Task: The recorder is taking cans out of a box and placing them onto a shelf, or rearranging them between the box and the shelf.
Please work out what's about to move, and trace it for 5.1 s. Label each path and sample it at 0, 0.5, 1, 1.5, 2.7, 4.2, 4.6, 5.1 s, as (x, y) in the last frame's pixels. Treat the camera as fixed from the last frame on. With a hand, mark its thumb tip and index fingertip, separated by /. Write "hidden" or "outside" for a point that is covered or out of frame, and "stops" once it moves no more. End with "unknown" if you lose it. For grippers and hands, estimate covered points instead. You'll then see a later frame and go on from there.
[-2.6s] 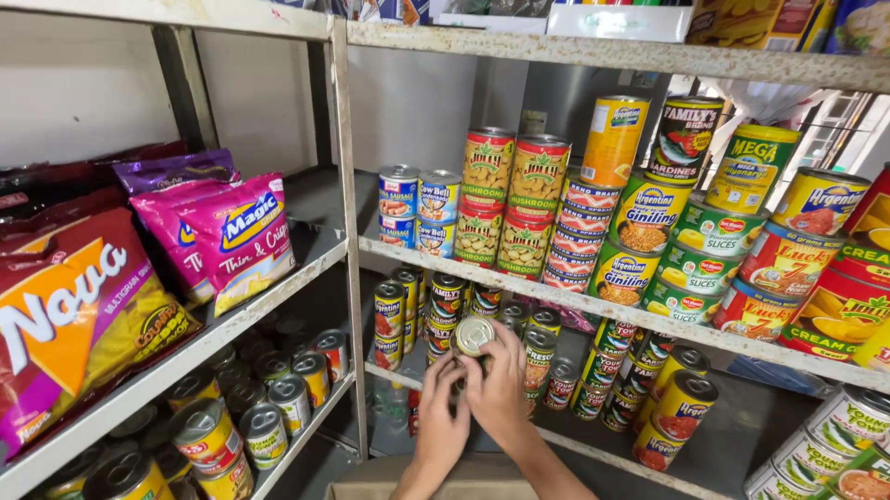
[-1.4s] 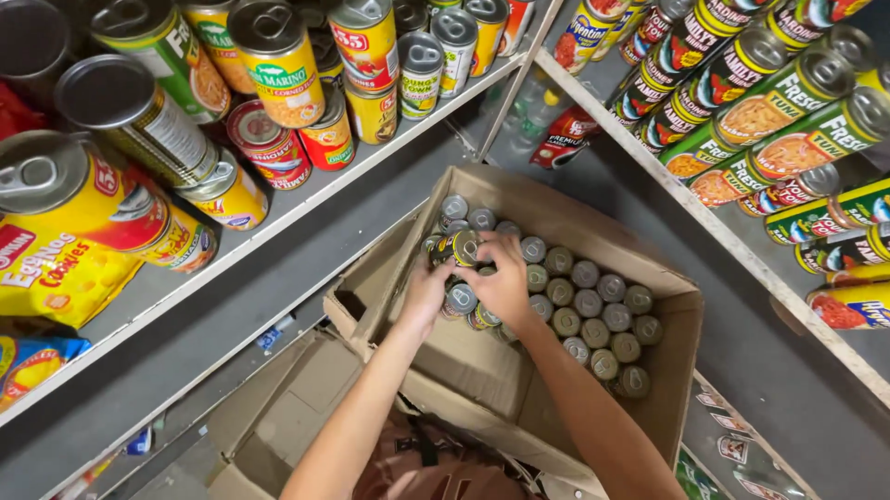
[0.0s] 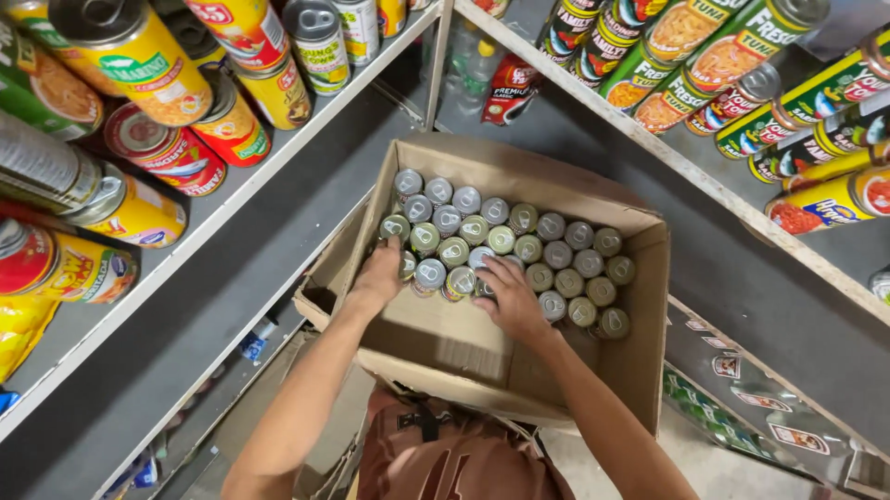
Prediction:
left hand: (400, 277)/(395, 242) (416, 297)/(404, 244) (428, 298)/(406, 246) (467, 268)/(435, 228) (791, 180)/(819, 94) (790, 210)/(821, 130) (787, 218)/(811, 139) (804, 211)/(825, 144)
right hand: (476, 303)/(478, 270) (482, 311)/(483, 283) (497, 303)/(498, 276) (518, 298)/(525, 272) (736, 220)/(765, 177) (747, 231)/(771, 205) (751, 244)/(774, 213) (755, 250)/(777, 224)

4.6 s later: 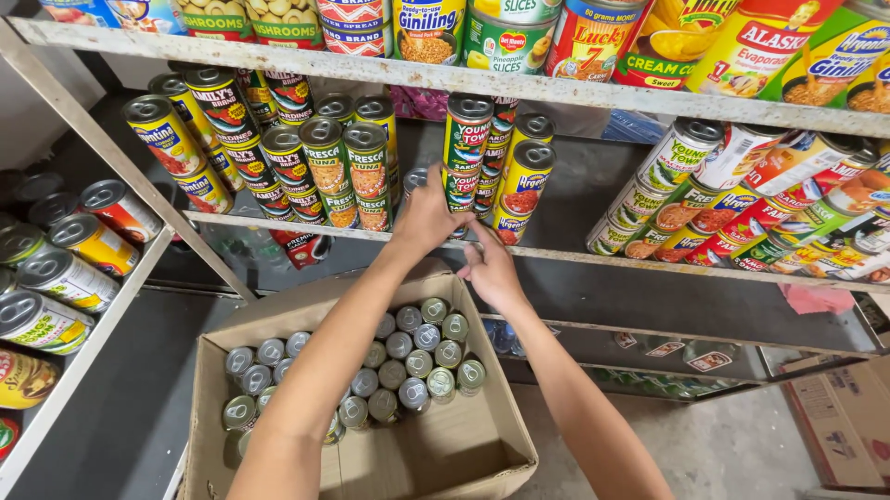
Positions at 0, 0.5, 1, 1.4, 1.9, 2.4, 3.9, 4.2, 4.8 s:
small red-labelled can with silver lid: (414, 185) (414, 185) (427, 192) (420, 204) (394, 297) (311, 376) (251, 469) stops
left hand: (472, 218)/(443, 165) (465, 212)/(444, 167) (417, 208)/(423, 196) (400, 206)/(403, 196) (363, 308)/(366, 295) (289, 399)/(281, 390) (292, 461)/(256, 467) (294, 461)/(263, 462) (294, 457)/(280, 451)
right hand: (466, 247)/(468, 217) (474, 249)/(478, 222) (470, 246)/(473, 224) (458, 253)/(459, 232) (375, 322)/(390, 271) (311, 396)/(311, 354) (262, 444)/(212, 444) (268, 443)/(225, 440) (259, 442)/(212, 446)

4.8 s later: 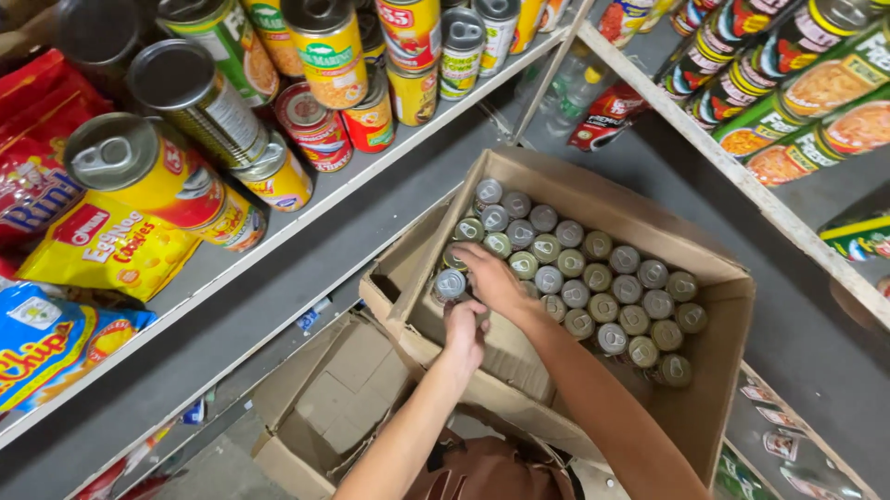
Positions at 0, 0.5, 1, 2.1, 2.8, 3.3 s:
green Young's Town sardine can: outside outside outside outside outside (733, 298)
left hand: (482, 307)/(469, 292) (534, 301)/(522, 268) (660, 297)/(675, 255) outside outside (704, 320)/(717, 273)
right hand: (482, 278)/(453, 251) (555, 272)/(557, 246) (723, 281)/(752, 258) outside outside (722, 309)/(784, 280)

